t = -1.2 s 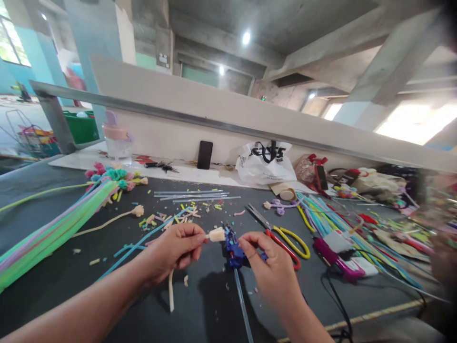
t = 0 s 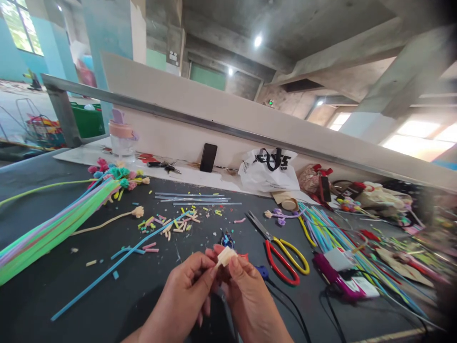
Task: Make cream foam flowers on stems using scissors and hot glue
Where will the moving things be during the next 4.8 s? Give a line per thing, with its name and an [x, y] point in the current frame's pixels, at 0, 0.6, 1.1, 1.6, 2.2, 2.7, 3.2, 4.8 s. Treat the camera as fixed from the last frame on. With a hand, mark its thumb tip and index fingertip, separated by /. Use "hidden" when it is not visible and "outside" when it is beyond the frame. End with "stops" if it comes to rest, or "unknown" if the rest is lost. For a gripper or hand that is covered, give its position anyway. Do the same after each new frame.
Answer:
cream flower on stem: [226, 256] [227, 258] [228, 261] [227, 258] [230, 265] [228, 253] [208, 238] [220, 259]
left hand: [216, 266]/[214, 280] [219, 270]/[216, 284] [224, 271]/[217, 286] [218, 266]/[216, 282] [225, 275]/[226, 293] [223, 267]/[220, 281] [206, 254]/[205, 264] [215, 277]/[206, 279]
right hand: [233, 260]/[220, 251] [230, 260]/[219, 255] [231, 262]/[220, 257] [240, 276]/[226, 245] [232, 274]/[223, 269] [234, 265]/[225, 253] [234, 262]/[235, 284] [245, 257]/[236, 252]

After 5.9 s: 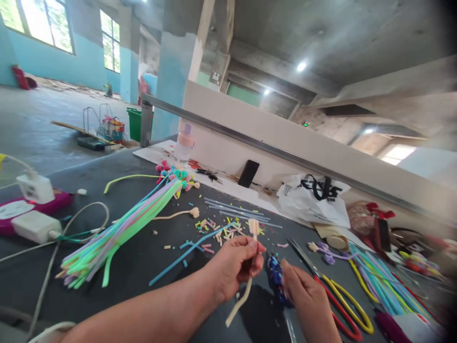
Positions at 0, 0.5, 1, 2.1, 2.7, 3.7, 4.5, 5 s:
cream flower on stem: [254, 228] [292, 268] [284, 259] [285, 266] [280, 264] [269, 252] [271, 254] [274, 257]
blue hot glue gun: [276, 278] [276, 278] [276, 278] [276, 278] [276, 278] [283, 285] [327, 316] [333, 316]
left hand: [264, 243]/[264, 254] [287, 286]/[292, 309] [283, 280]/[286, 299] [283, 283]/[281, 299] [278, 281]/[275, 295] [268, 268]/[267, 278] [270, 270]/[268, 280] [271, 272]/[270, 285]
right hand: [282, 264]/[287, 287] [217, 221]/[214, 221] [216, 227]/[216, 219] [250, 266]/[247, 271] [287, 298]/[285, 300] [312, 322]/[289, 283] [303, 321]/[311, 309] [303, 310]/[311, 323]

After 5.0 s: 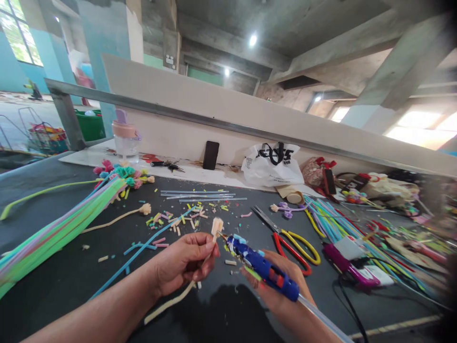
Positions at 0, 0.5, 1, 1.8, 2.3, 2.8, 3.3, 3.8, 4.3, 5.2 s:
cream flower on stem: [217, 228] [215, 226] [212, 223] [218, 230] [226, 242] [233, 253] [233, 257] [231, 259] stops
blue hot glue gun: [261, 266] [258, 268] [258, 251] [246, 257] stops
short cream petal piece: [231, 262] [231, 262] [231, 262] [240, 262] [246, 262] [238, 260] [236, 262] stops
left hand: [215, 243]/[214, 257] [214, 241]/[213, 252] [210, 239]/[211, 249] [215, 245]/[215, 258] [223, 258]/[221, 272] [228, 269]/[226, 286] [228, 275]/[226, 288] [228, 279]/[225, 290] stops
right hand: [246, 268]/[255, 277] [246, 271]/[256, 279] [267, 262]/[261, 254] [237, 259]/[231, 260] [250, 255]/[254, 259] [246, 255]/[246, 261] [244, 255]/[243, 263] [242, 257]/[241, 262] stops

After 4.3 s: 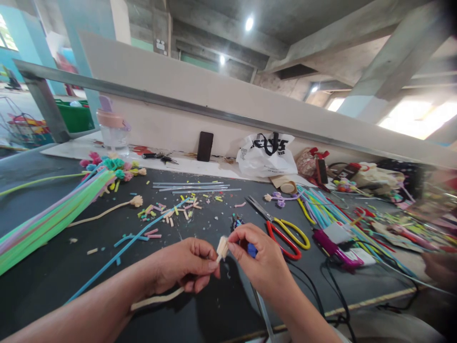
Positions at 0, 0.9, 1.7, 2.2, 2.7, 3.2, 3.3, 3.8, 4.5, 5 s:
cream flower on stem: [223, 248] [224, 248] [223, 243] [212, 221] [214, 218] [208, 218] [208, 218] [209, 219] [168, 185] [193, 205]
left hand: [219, 266]/[218, 276] [219, 265]/[218, 275] [218, 259]/[216, 272] [214, 240]/[211, 246] [213, 238]/[204, 241] [215, 237]/[212, 244] [215, 236]/[211, 245] [212, 237]/[207, 242] [175, 203]/[172, 205] [193, 224]/[191, 225]
right hand: [233, 245]/[231, 248] [234, 242]/[233, 245] [234, 239]/[225, 228] [230, 236]/[226, 232] [193, 274]/[202, 280] [194, 273]/[205, 274] [194, 272]/[204, 272] [210, 297]/[212, 293] [205, 258]/[200, 259] [201, 269]/[193, 267]

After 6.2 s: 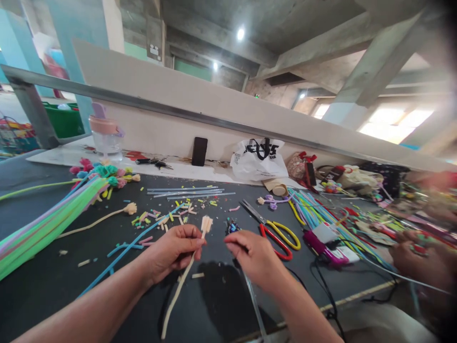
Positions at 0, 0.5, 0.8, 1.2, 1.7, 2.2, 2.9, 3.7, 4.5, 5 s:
cream flower on stem: [206, 225] [205, 227] [204, 226] [201, 223] [202, 223] [203, 224] [203, 223] [201, 222] [198, 218] [200, 222]
blue hot glue gun: [234, 232] [239, 246] [258, 224] [248, 247] [239, 249] [238, 247] [237, 250] [240, 248] [244, 244] [268, 254]
left hand: [206, 240]/[201, 245] [207, 243]/[201, 247] [205, 241]/[199, 246] [203, 236]/[194, 243] [203, 236]/[195, 244] [202, 237]/[194, 243] [203, 237]/[195, 243] [203, 236]/[194, 242] [199, 235]/[191, 240] [201, 237]/[194, 243]
right hand: [231, 246]/[222, 246] [260, 262]/[245, 241] [256, 240]/[248, 229] [234, 253]/[239, 243] [233, 255]/[234, 255] [232, 255]/[233, 255] [233, 259]/[238, 261] [234, 255]/[235, 255] [259, 255]/[249, 240] [204, 276]/[197, 280]

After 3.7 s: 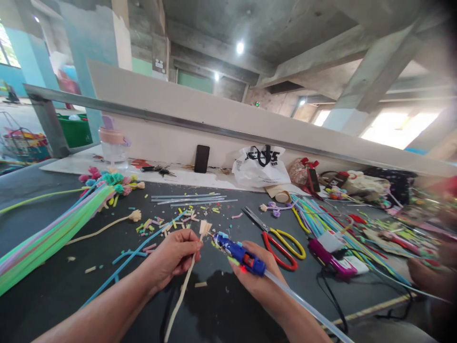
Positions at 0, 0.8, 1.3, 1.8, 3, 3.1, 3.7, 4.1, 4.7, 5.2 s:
cream flower on stem: [204, 229] [201, 224] [203, 228] [211, 238] [219, 251] [219, 251] [219, 252] [218, 254] [221, 254] [217, 244]
blue hot glue gun: [242, 254] [247, 251] [271, 262] stops
short cream petal piece: [201, 284] [201, 284] hidden hidden [222, 253] [221, 253] [221, 255] [220, 256] hidden hidden
left hand: [205, 242]/[197, 248] [202, 241]/[194, 246] [204, 243]/[197, 249] [209, 254]/[202, 258] [215, 269]/[210, 270] [215, 270]/[211, 270] [216, 270]/[211, 271] [218, 272]/[211, 273] [217, 271]/[210, 271] [215, 261]/[209, 266]
right hand: [237, 263]/[237, 262] [262, 263]/[252, 247] [207, 284]/[200, 287] [230, 256]/[228, 257] [227, 251]/[226, 252] [226, 251]/[226, 252] [225, 249]/[226, 252] [223, 248]/[225, 252] [230, 239]/[226, 240] [224, 262]/[217, 239]

